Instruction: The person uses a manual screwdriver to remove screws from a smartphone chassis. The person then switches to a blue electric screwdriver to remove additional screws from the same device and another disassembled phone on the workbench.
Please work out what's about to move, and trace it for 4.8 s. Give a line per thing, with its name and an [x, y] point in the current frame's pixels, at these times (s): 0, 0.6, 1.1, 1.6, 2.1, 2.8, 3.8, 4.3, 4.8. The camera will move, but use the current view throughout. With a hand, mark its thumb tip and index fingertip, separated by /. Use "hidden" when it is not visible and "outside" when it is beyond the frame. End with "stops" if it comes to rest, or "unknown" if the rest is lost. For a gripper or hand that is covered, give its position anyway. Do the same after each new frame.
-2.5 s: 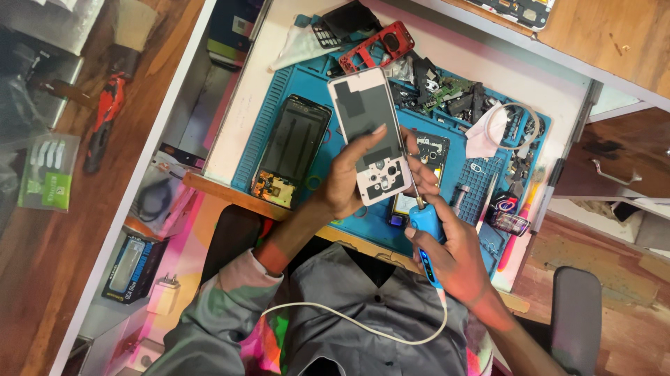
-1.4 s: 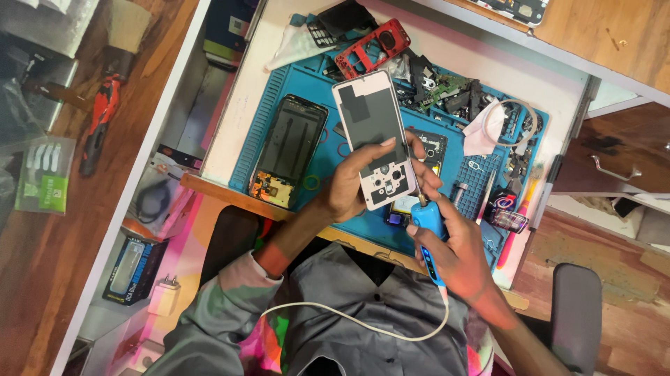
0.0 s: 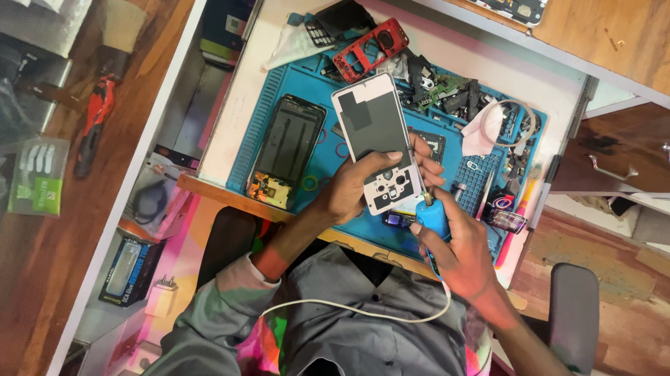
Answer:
pale pink phone back cover: [377, 143] [376, 143] [382, 146] [385, 151] [381, 149] [385, 152] [377, 145] [403, 157] [381, 155]
left hand: [396, 152]/[424, 149] [396, 153]/[429, 142] [403, 158]/[435, 148] [413, 161]/[432, 159] [412, 158]/[426, 158] [413, 163]/[429, 161] [409, 151]/[401, 108] [420, 171]/[435, 170] [397, 168]/[411, 166]
right hand: [417, 227]/[422, 195] [415, 228]/[420, 194] [420, 225]/[425, 185] [416, 226]/[425, 185] [415, 228]/[423, 190] [414, 227]/[421, 188] [428, 222]/[435, 180] [415, 229]/[417, 201] [403, 227]/[419, 188]

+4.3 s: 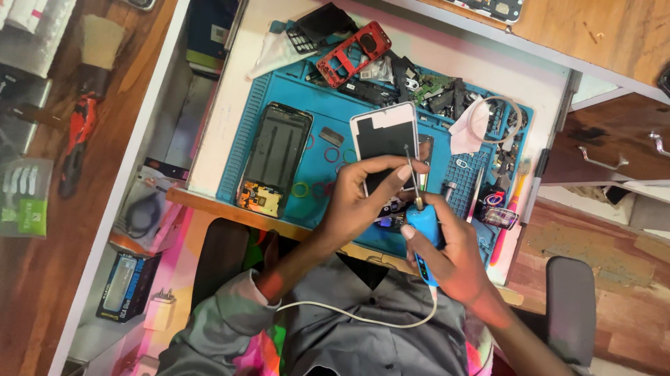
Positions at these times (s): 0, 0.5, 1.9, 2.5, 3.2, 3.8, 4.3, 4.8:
pale pink phone back cover: [389, 159] [368, 158] [416, 184] [378, 155] [369, 167] [373, 172] [378, 176] [387, 184]
blue corded electric screwdriver: [424, 240] [417, 231] [546, 230] [537, 243] [430, 238] [429, 236] [430, 231] [433, 229]
left hand: [406, 172]/[422, 170] [384, 170]/[398, 167] [422, 205]/[439, 152] [392, 166]/[360, 105] [382, 156]/[405, 130] [387, 164]/[409, 143] [393, 171]/[413, 147] [402, 181]/[423, 157]
right hand: [406, 229]/[408, 202] [394, 229]/[408, 188] [539, 207]/[558, 191] [544, 217]/[580, 165] [412, 234]/[422, 174] [417, 243]/[423, 189] [417, 240]/[426, 187] [421, 236]/[424, 190]

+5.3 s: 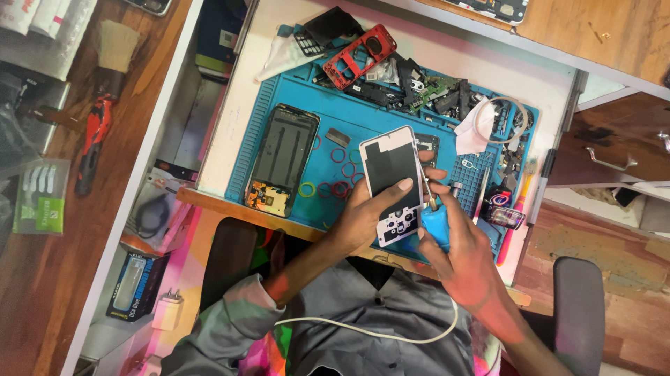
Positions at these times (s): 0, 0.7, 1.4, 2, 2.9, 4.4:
pale pink phone back cover: [393, 186] [401, 192] [412, 202] [405, 183] [319, 147] [312, 152]
blue corded electric screwdriver: [437, 230] [443, 229] [459, 232] [473, 236] [394, 287] [399, 277]
left hand: [410, 181]/[429, 154] [418, 194]/[434, 160] [427, 208]/[441, 174] [434, 228]/[432, 149] [326, 138]/[359, 120] [320, 152]/[348, 142]
right hand: [423, 236]/[438, 187] [426, 231]/[437, 193] [442, 223]/[449, 196] [454, 214]/[466, 191] [377, 296]/[361, 262] [381, 279]/[370, 248]

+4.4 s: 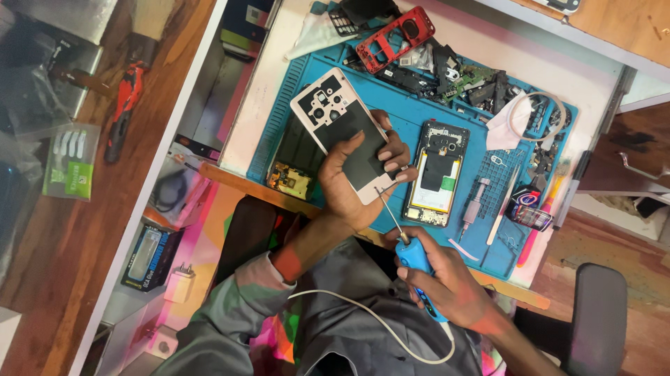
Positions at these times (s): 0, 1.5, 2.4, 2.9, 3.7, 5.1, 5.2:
pale pink phone back cover: [344, 136] [354, 133] [382, 139] [372, 149] [406, 191] [364, 165] [364, 165]
blue corded electric screwdriver: [419, 272] [437, 259] [455, 252] [453, 268] [455, 253] [449, 273] [454, 287]
left hand: [354, 136]/[382, 129] [357, 127]/[384, 127] [392, 133]/[430, 140] [384, 145]/[354, 99] [411, 180]/[429, 137] [462, 204]/[476, 216] [459, 204]/[474, 218]
right hand: [400, 272]/[390, 240] [418, 252]/[410, 220] [437, 246]/[437, 205] [456, 238]/[430, 224] [444, 247]/[438, 212] [456, 235]/[445, 234] [462, 253]/[453, 250]

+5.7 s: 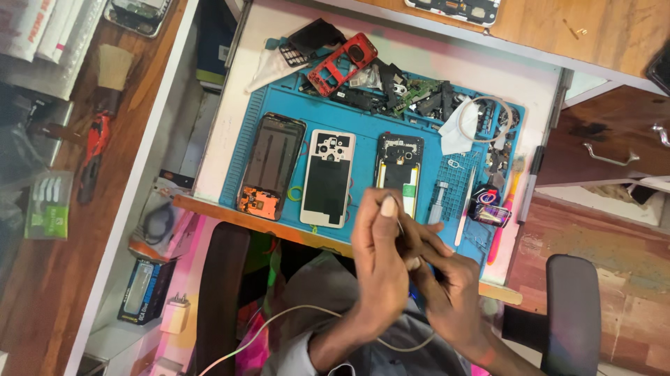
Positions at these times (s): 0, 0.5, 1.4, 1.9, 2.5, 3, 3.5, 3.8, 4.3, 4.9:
blue corded electric screwdriver: [414, 287] [489, 257] [362, 272] [449, 251] [453, 251] [466, 259] [454, 313] [419, 339] [413, 337] [409, 334]
opened smartphone chassis with yellow-edged battery: [397, 181] [397, 181] [397, 181] [413, 185] [414, 182] [420, 221] [357, 169] [337, 157] [337, 154] [330, 155]
left hand: [382, 198]/[400, 209] [302, 265]/[307, 259] [276, 251]/[286, 234] [410, 195]/[394, 191] [414, 198]/[385, 161] [370, 193]/[410, 177] [321, 138]/[366, 97] [285, 125]/[345, 104] [294, 129]/[349, 118] [284, 134]/[315, 93]
right hand: [416, 259]/[401, 246] [534, 215]/[498, 206] [326, 258]/[340, 229] [430, 222]/[442, 212] [436, 217]/[449, 210] [444, 236]/[468, 207] [435, 300]/[439, 254] [404, 351]/[383, 287] [399, 348]/[378, 282] [393, 340]/[375, 277]

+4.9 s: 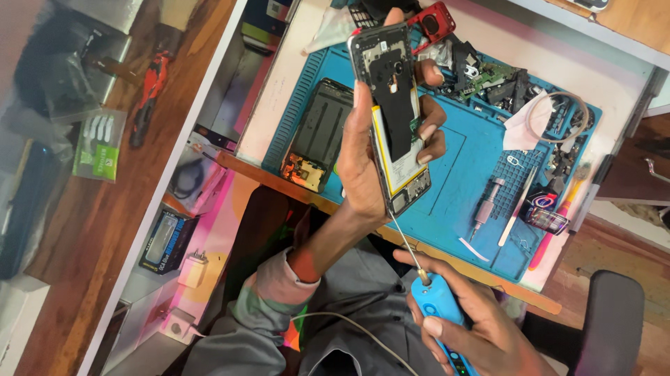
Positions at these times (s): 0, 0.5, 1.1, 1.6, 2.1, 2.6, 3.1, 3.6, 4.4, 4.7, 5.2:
blue corded electric screwdriver: [443, 319] [439, 311] [438, 300] [437, 294] [434, 309] [435, 307] [436, 308] [440, 308] [469, 262] [468, 259] [434, 293]
opened smartphone chassis with yellow-edged battery: [393, 119] [394, 124] [406, 131] [416, 139] [402, 148] [405, 149] [405, 145] [405, 145] [443, 174] [430, 171] [401, 139]
left hand: [351, 87]/[390, 45] [348, 93]/[399, 50] [368, 107]/[422, 70] [376, 122]/[421, 64] [339, 115]/[427, 58] [359, 116]/[396, 52] [363, 108]/[403, 57] [378, 109]/[407, 61] [470, 154]/[485, 157] [453, 154]/[469, 142] [387, 100]/[405, 121]
right hand: [427, 322]/[408, 256] [422, 305]/[395, 250] [421, 294]/[396, 244] [419, 290]/[395, 250] [415, 307]/[391, 251] [414, 299]/[395, 253] [414, 302]/[395, 253] [420, 301]/[402, 252] [455, 239]/[456, 201] [449, 243]/[456, 206] [415, 281]/[402, 230]

